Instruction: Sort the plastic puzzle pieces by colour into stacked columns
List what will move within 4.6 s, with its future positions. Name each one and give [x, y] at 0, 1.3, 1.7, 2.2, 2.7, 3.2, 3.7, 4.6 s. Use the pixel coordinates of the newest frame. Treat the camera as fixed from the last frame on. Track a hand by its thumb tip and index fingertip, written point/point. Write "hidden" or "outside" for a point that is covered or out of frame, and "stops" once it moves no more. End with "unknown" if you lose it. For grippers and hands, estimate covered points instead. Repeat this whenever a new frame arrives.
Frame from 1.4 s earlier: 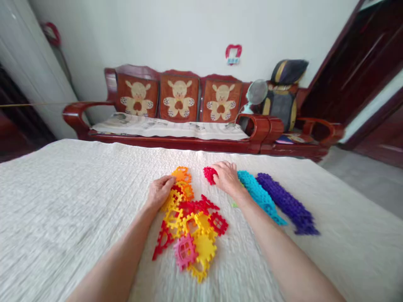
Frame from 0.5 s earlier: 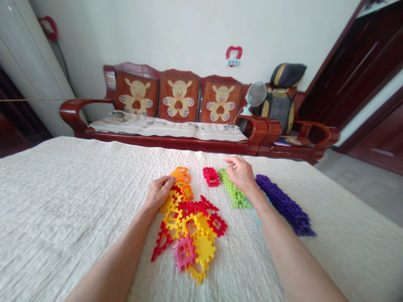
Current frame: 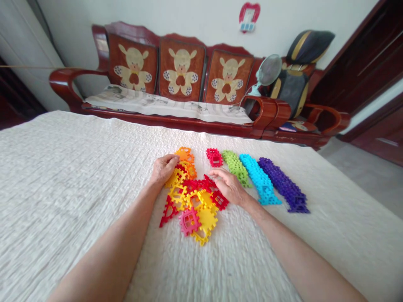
red square window piece: [220, 200] [216, 183] [213, 186] [219, 182] [216, 160] [216, 161] stops
right hand: [217, 181]/[209, 176] [220, 183]/[210, 177] [220, 194]/[206, 179] [221, 190]/[214, 176] [219, 166]/[217, 156] [220, 167]/[217, 156] [200, 187]/[197, 179] [197, 181]/[193, 175]

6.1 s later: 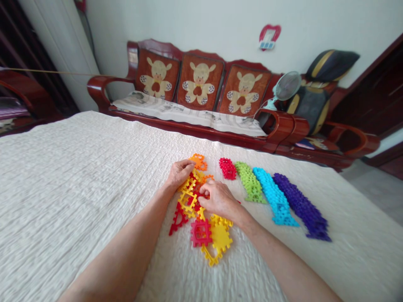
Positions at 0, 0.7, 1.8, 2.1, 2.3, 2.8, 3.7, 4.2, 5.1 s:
red square cutout piece: [199, 201] [207, 191] [229, 173] stops
solid red square piece: hidden hidden hidden hidden hidden [190, 180] [190, 180] [188, 185] [214, 195]
yellow square frame piece: hidden hidden hidden [196, 175] [196, 175] [193, 172] [191, 165] stops
yellow square window piece: [189, 185] [189, 185] [189, 185] [189, 185] [189, 185] [189, 185] [184, 187] [185, 192] [184, 205]
left hand: [193, 165]/[196, 166] [194, 165]/[196, 166] [194, 166]/[196, 166] [193, 165]/[197, 166] [193, 164]/[196, 165] [190, 161]/[193, 163] [187, 157]/[189, 157] [188, 156]/[190, 158] [190, 159]/[192, 160]
right hand: [203, 198]/[201, 196] [214, 188]/[212, 187] [237, 173]/[231, 169] [210, 186]/[203, 187] [203, 187]/[197, 187] [203, 185]/[196, 182] [199, 183]/[192, 179] [199, 186]/[196, 186] [224, 185]/[218, 184]

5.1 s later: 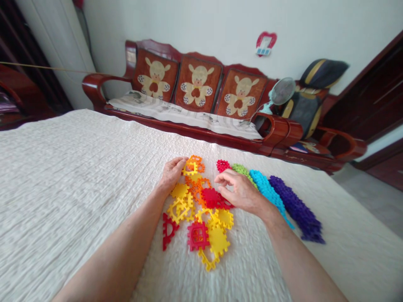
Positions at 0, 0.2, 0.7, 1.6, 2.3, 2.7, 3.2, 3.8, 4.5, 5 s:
solid red square piece: [212, 197] [211, 199] [210, 199] [230, 175] [227, 175] [226, 176] [226, 176] hidden hidden hidden
pinkish-red square window piece: [198, 236] [198, 236] [198, 236] [198, 236] [198, 236] [198, 236] [196, 238] [228, 177] stops
yellow square frame piece: [191, 168] [191, 169] [191, 169] [191, 169] [191, 170] [192, 175] stops
left hand: [187, 160]/[189, 161] [187, 160]/[189, 161] [188, 160]/[189, 161] [188, 161]/[190, 162] [188, 161]/[189, 162] [191, 163]/[191, 170] stops
right hand: [222, 187]/[216, 186] [212, 189]/[216, 187] [205, 194]/[207, 188] [227, 177]/[231, 171] [224, 176]/[230, 170] [208, 206]/[205, 204] [197, 247]/[190, 235] [225, 185]/[223, 171] [224, 178]/[235, 177] [211, 186]/[211, 181]

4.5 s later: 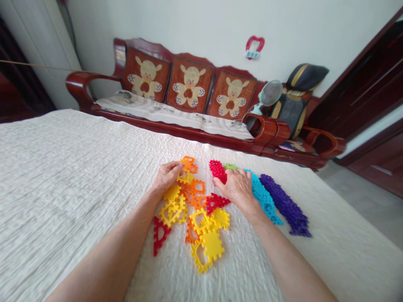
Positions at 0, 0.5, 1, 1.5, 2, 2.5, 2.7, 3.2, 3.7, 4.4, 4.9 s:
red triangle piece: [160, 234] [160, 234] [158, 235] [182, 203] [224, 172] [220, 180] [219, 182] [220, 179] [220, 179] [220, 179] hidden
red triangle piece: [215, 202] [215, 202] [215, 202] [215, 202] [215, 202] [215, 202] [215, 202] [215, 202] [212, 203] [217, 192] [220, 183]
left hand: [185, 165]/[184, 171] [182, 165]/[182, 170] [177, 162]/[179, 165] [178, 163]/[179, 166] stops
right hand: [217, 178]/[227, 177] [203, 186]/[203, 182] [166, 236]/[163, 237] [187, 210]/[177, 206] [231, 170]/[223, 166] [228, 181]/[223, 181] [228, 181]/[222, 180] [216, 205]/[211, 199] [217, 210]/[210, 202] [220, 195]/[218, 198] [228, 187]/[221, 187]

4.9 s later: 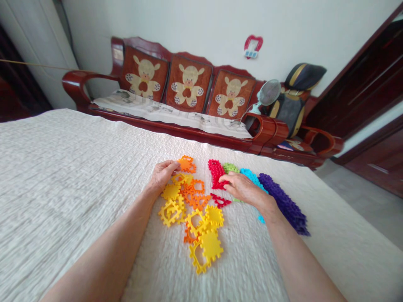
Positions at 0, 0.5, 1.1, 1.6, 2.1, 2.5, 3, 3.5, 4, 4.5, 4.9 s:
red triangle piece: [220, 200] [220, 200] [220, 196] [219, 196] [218, 184] [219, 184] [218, 182] [218, 182] [218, 182] hidden hidden
red triangle piece: hidden hidden hidden hidden [220, 201] [220, 201] [216, 198] [217, 200] [220, 194] [219, 188] [219, 187]
right hand: [227, 186]/[220, 186] [227, 185]/[220, 184] [228, 198]/[223, 193] [228, 201]/[225, 199] [226, 185]/[225, 190] [227, 183]/[224, 181] [224, 202]/[222, 203] [223, 207]/[222, 207] [227, 194]/[225, 197] [226, 190]/[223, 192] [227, 185]/[225, 183]

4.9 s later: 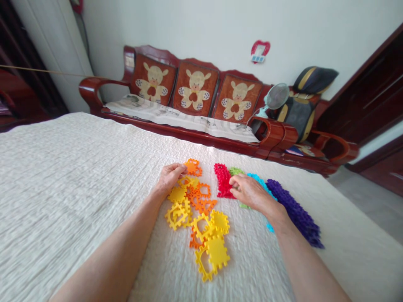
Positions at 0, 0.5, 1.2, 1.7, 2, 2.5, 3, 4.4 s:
yellow square frame piece: [190, 182] [190, 182] [190, 182] [180, 174] [180, 173] hidden hidden hidden
yellow square window piece: [178, 216] [178, 216] [178, 216] [168, 213] [165, 216] [163, 219] stops
bunch of yellow and orange pieces: [203, 226] [203, 226] [200, 220] [184, 204] [182, 205] [184, 207] [182, 211] [181, 213]
left hand: [186, 166]/[186, 171] [183, 164]/[184, 169] [173, 162]/[176, 158] [171, 160]/[175, 157] [169, 160]/[173, 157] [175, 168]/[183, 165] [173, 165]/[178, 162] [163, 175]/[169, 170]
right hand: [234, 190]/[231, 188] [224, 189]/[224, 189] [208, 271]/[203, 215] [184, 227]/[187, 196] [187, 194]/[191, 175] [188, 171]/[192, 164] [191, 173]/[187, 166] [187, 177]/[183, 176]

